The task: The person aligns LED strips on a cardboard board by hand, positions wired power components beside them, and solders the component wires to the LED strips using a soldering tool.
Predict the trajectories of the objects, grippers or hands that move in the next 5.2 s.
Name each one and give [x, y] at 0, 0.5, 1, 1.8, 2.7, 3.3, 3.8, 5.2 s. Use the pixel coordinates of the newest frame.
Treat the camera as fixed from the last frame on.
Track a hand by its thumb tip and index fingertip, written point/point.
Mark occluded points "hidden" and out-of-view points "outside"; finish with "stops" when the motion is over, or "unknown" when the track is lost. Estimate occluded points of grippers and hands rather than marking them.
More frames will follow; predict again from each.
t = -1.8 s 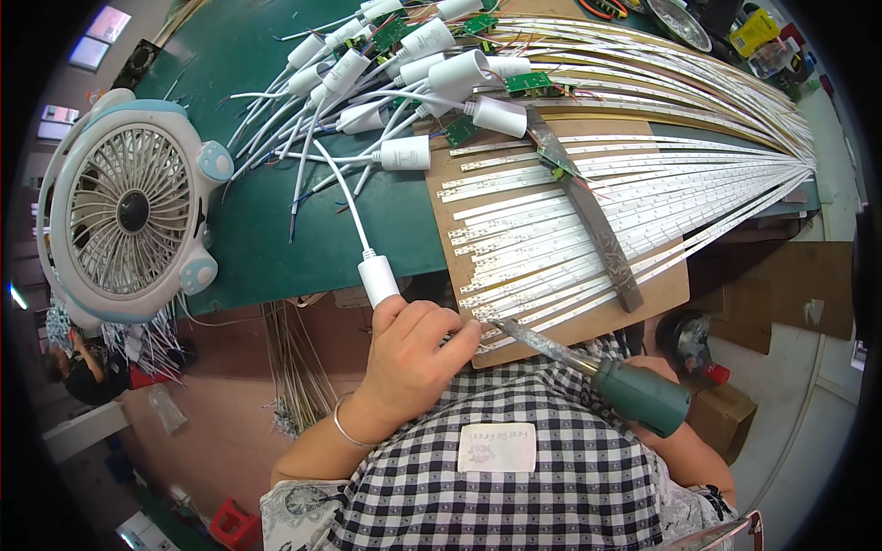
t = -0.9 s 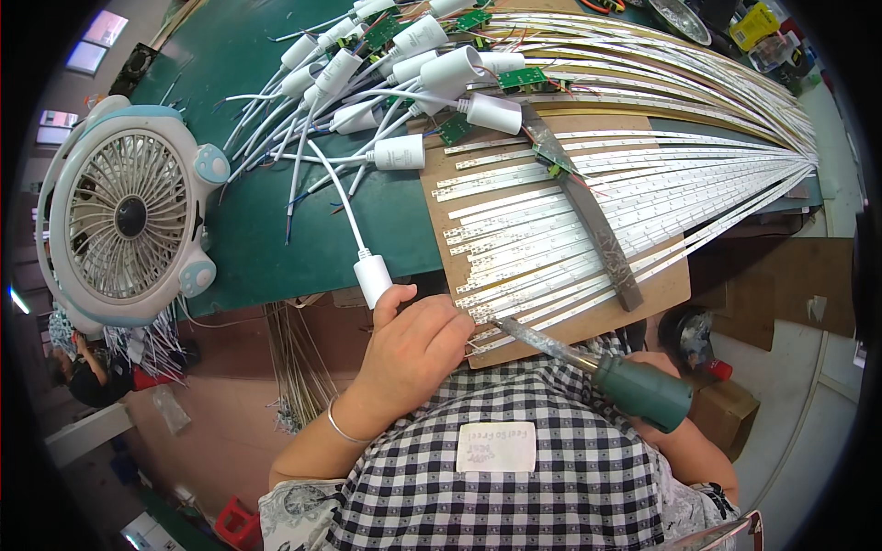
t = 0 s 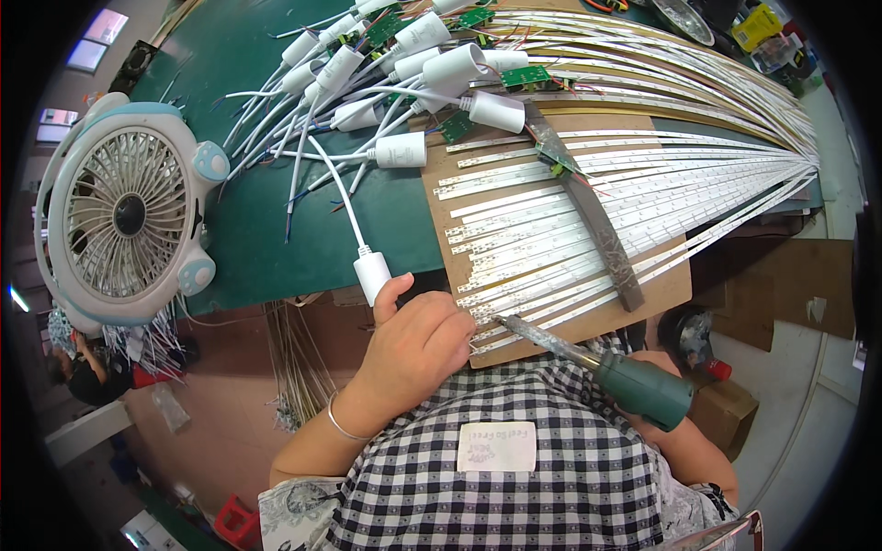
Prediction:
green soldering gun: [631, 386] [625, 387] [646, 378] [664, 360] [664, 368] [654, 381] [634, 385] [724, 302]
left hand: [456, 332]/[465, 329] [454, 336]/[462, 333] [454, 335]/[460, 333] [454, 331]/[458, 333] [449, 345]/[453, 346] [454, 334]/[458, 336] [461, 329]/[464, 334] [382, 297]/[396, 289]
right hand: [608, 404]/[605, 379] [604, 405]/[600, 383] [612, 401]/[606, 378] [630, 388]/[639, 340] [652, 392]/[631, 347] [642, 399]/[622, 373] [610, 402]/[608, 379] [712, 344]/[676, 307]

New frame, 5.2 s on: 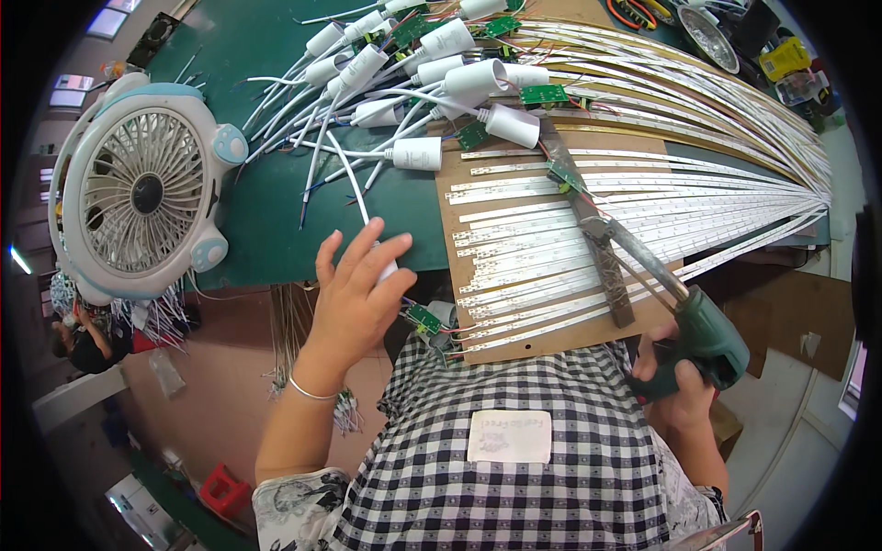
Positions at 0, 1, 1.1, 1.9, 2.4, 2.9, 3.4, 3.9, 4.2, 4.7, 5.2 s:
green soldering gun: [704, 328] [756, 323] [755, 323] [555, 281] [498, 303] [650, 341] [624, 390] [615, 385] [613, 383] [595, 376] [590, 374]
white socket with cable and circuit board: [384, 267] [485, 323] [485, 323] hidden hidden hidden hidden hidden hidden hidden hidden
white socket with cable and circuit board: [513, 125] [502, 112] [503, 114] [413, 299] [406, 308] [374, 291] [377, 286] [366, 284] stops
left hand: [391, 288]/[404, 282] [611, 195]/[622, 181] [614, 196]/[624, 184] [462, 365]/[460, 358] [447, 374]/[442, 367] [445, 336]/[442, 331] [452, 329]/[450, 323] [437, 319]/[431, 314] [436, 319]/[430, 314] [431, 316]/[425, 310] [428, 317]/[423, 311]
right hand: [687, 364]/[660, 326] [739, 352]/[733, 311] [739, 352]/[733, 310] [515, 356]/[511, 326] [470, 370]/[473, 330] [589, 369]/[587, 338] [588, 404]/[597, 381] [580, 404]/[582, 380] [580, 400]/[587, 372] [565, 390]/[570, 367] [563, 389]/[567, 368]

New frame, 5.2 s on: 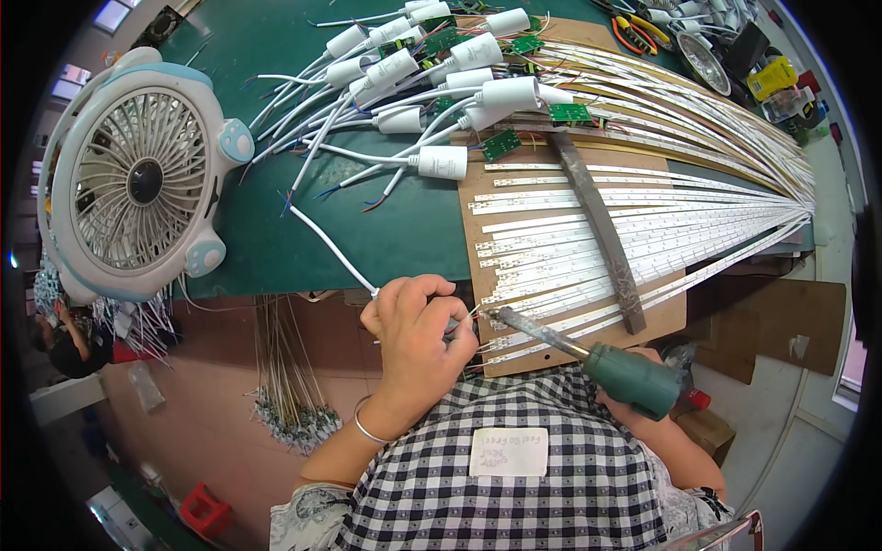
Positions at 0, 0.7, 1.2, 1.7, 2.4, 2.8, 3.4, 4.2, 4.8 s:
green soldering gun: [620, 376] [595, 283] [600, 278] [608, 280] [625, 379] [647, 371] [653, 304] [643, 291] [636, 377]
left hand: [461, 327]/[457, 321] [464, 330]/[463, 323] [472, 321]/[469, 314] [479, 321]/[475, 316] [463, 324]/[461, 319] [464, 324]/[463, 319] [469, 324]/[465, 320] [471, 322]/[467, 318] [465, 316]/[467, 315]
right hand: [594, 393]/[597, 372] [581, 336]/[571, 230] [588, 325]/[574, 228] [600, 324]/[579, 234] [598, 396]/[601, 377] [599, 389]/[602, 369] [620, 344]/[613, 260] [609, 336]/[625, 227] [600, 389]/[607, 378]

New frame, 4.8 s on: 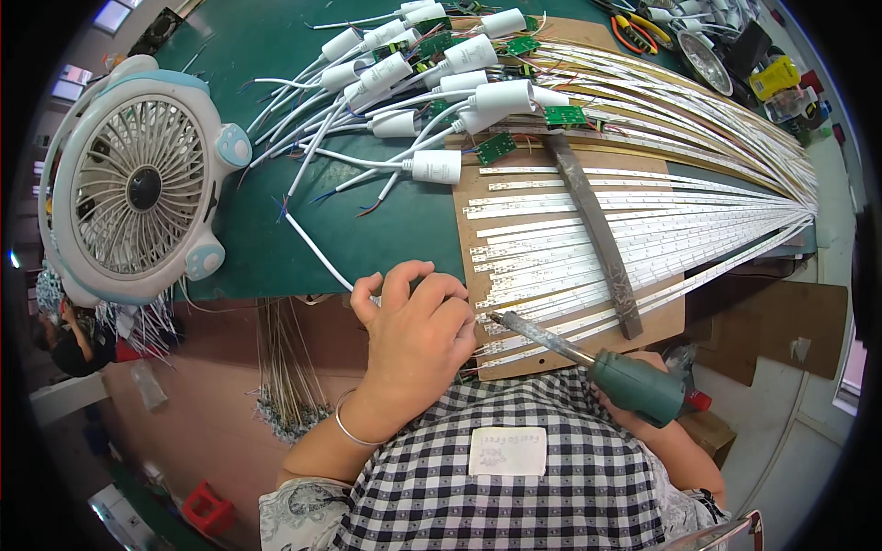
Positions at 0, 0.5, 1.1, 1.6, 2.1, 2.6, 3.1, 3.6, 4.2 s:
green soldering gun: [628, 383] [632, 377] [665, 380] [695, 354] [694, 362] [688, 351] [696, 348] [675, 373] [644, 381]
white socket with cable and circuit board: [437, 167] [437, 167] [437, 167] [437, 167] [389, 234] [327, 239] [333, 238] [354, 278] [352, 282]
left hand: [459, 322]/[460, 322] [459, 322]/[463, 320] [455, 346]/[453, 346] [389, 332]/[372, 304] [382, 249]/[390, 217] [402, 298]/[432, 272] [426, 284]/[435, 275] [464, 320]/[463, 317] [462, 311]/[462, 313]
right hand: [592, 394]/[599, 383] [589, 398]/[594, 371] [630, 406]/[620, 366] [665, 382]/[645, 341] [666, 387]/[644, 347] [662, 372]/[643, 334] [669, 370]/[645, 332] [647, 396]/[649, 348] [619, 394]/[611, 370]

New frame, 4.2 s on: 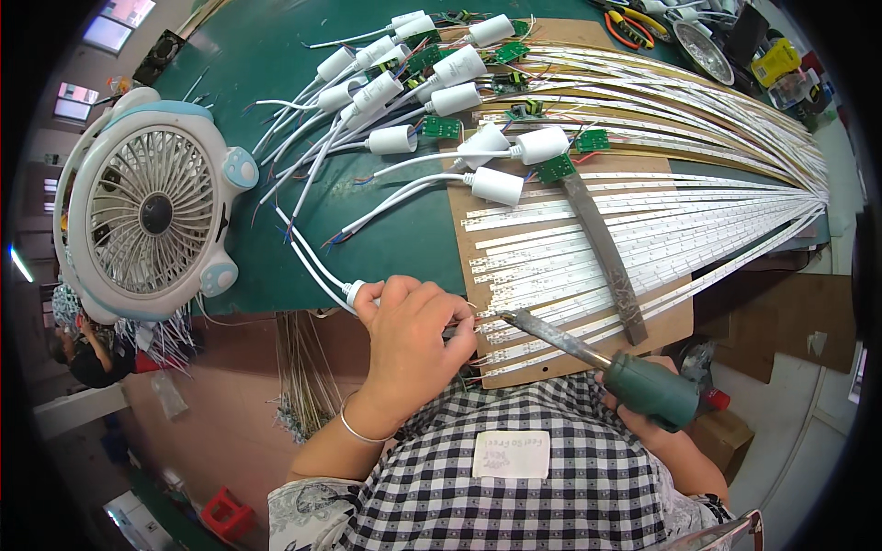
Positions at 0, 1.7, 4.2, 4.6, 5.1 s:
green soldering gun: [641, 387] [622, 386] [626, 386] [669, 357] [825, 121]
left hand: [459, 322]/[458, 324] [459, 319]/[455, 323] [455, 322]/[454, 322] [471, 316]/[469, 315] [480, 313]/[482, 315]
right hand: [615, 400]/[609, 375] [592, 402]/[589, 384] [594, 399]/[592, 384] [632, 374]/[637, 345] [800, 101]/[798, 99]

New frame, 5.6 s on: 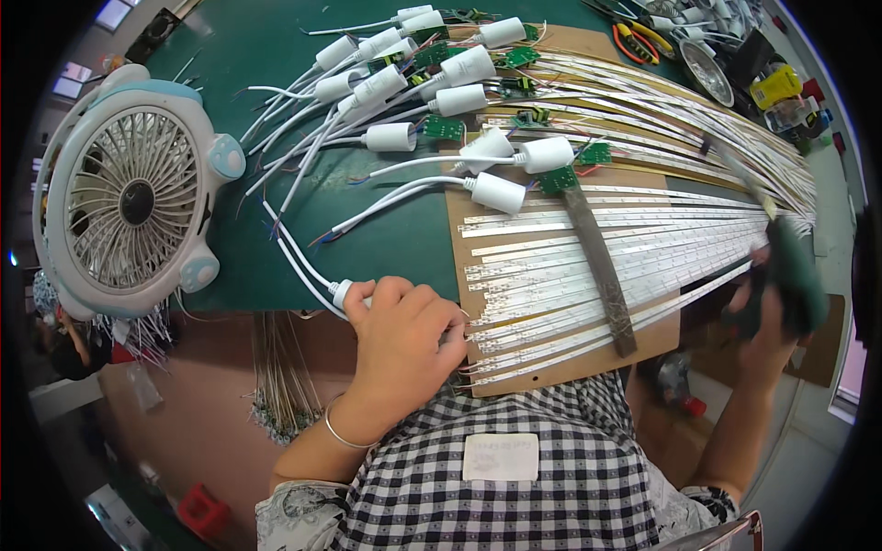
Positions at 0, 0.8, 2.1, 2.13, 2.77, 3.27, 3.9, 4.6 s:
green soldering gun: [791, 269] [619, 392] [592, 299] [591, 299] [594, 293] [596, 289] [652, 367] [607, 399]
left hand: [452, 326]/[451, 325] [454, 324]/[451, 325] [463, 322]/[460, 319] [463, 322]/[460, 318] [456, 314]/[461, 309] [466, 321]/[467, 321] [459, 324]/[461, 321] [456, 326]/[457, 326]
right hand: [772, 281]/[766, 244] [592, 410]/[595, 389] [573, 342]/[577, 237] [574, 342]/[577, 237] [575, 334]/[578, 234] [578, 334]/[578, 234] [601, 387]/[586, 340] [575, 406]/[582, 390]

